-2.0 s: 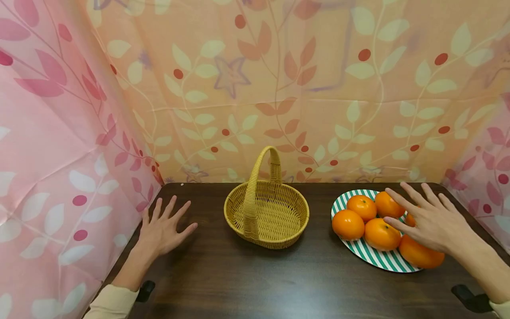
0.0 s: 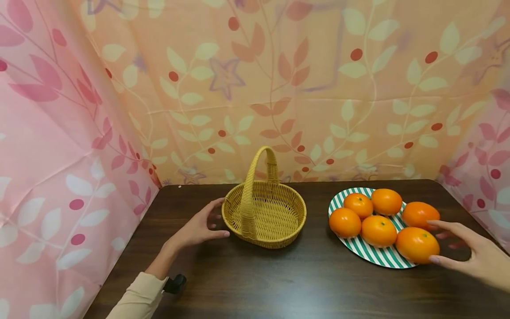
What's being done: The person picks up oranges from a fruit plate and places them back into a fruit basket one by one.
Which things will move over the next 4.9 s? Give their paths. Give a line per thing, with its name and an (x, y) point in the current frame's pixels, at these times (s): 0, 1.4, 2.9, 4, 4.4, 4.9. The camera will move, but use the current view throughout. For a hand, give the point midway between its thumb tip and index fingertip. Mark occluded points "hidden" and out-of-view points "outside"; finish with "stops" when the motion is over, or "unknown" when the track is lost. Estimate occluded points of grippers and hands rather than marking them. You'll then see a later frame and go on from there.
orange: (418, 245) (432, 242) (359, 196) (290, 203) (280, 212) (277, 220)
right hand: (431, 241) (441, 242) (366, 195) (294, 202) (283, 211) (282, 213)

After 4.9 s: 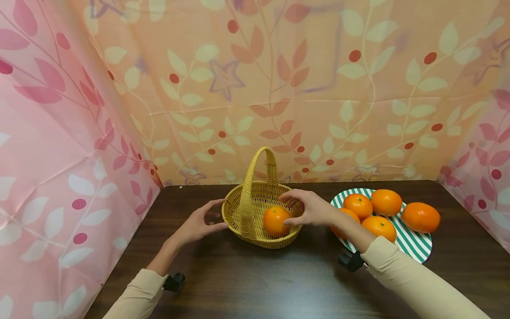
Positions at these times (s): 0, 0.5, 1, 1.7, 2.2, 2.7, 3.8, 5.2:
orange: (380, 230) (380, 230) (380, 230) (380, 230) (380, 230) (380, 230) (387, 226) (332, 193)
right hand: (281, 213) (302, 207) (334, 202) (379, 212) (386, 227) (383, 232) (391, 229) (336, 192)

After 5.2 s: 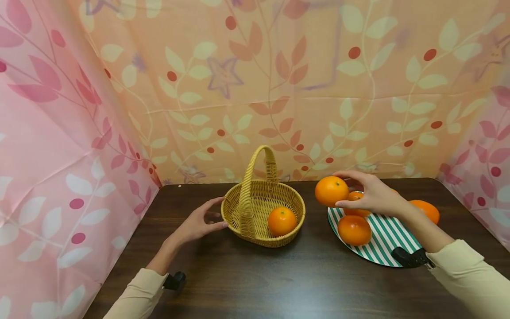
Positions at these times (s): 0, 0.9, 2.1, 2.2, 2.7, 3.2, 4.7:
orange: (331, 191) (294, 190) (259, 198) stops
right hand: (335, 190) (294, 189) (311, 190) (315, 191) (340, 197) (363, 206) (359, 233)

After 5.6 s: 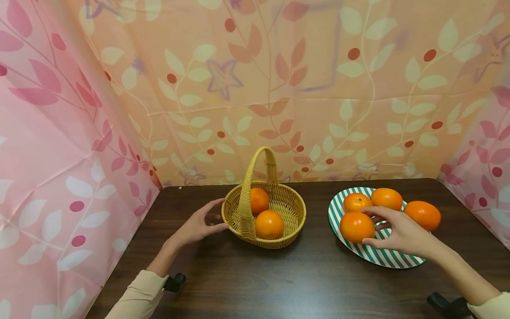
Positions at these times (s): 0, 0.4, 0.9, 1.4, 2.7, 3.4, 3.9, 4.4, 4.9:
orange: (357, 227) (355, 221) (344, 208) (319, 198) (290, 200) (276, 204) stops
right hand: (362, 229) (360, 222) (350, 209) (324, 199) (294, 200) (302, 201) (330, 203) (350, 201) (372, 200)

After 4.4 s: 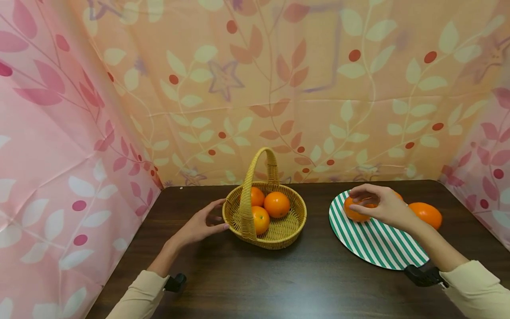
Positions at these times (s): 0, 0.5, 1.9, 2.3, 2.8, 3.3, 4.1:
orange: (424, 217) (424, 217) (424, 217) (424, 217) (421, 217) (426, 216) (420, 199)
right hand: (351, 202) (373, 201) (429, 205) (429, 207) (426, 215) (430, 214) (425, 197)

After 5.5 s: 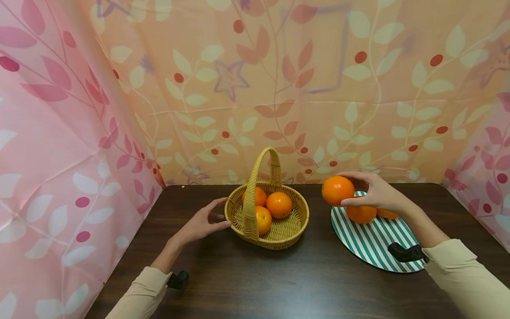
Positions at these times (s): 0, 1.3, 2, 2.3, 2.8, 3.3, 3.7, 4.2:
orange: (338, 191) (292, 211) (278, 226) stops
right hand: (340, 190) (292, 211) (300, 209) (314, 206) (344, 197) (379, 198) (401, 198) (402, 197)

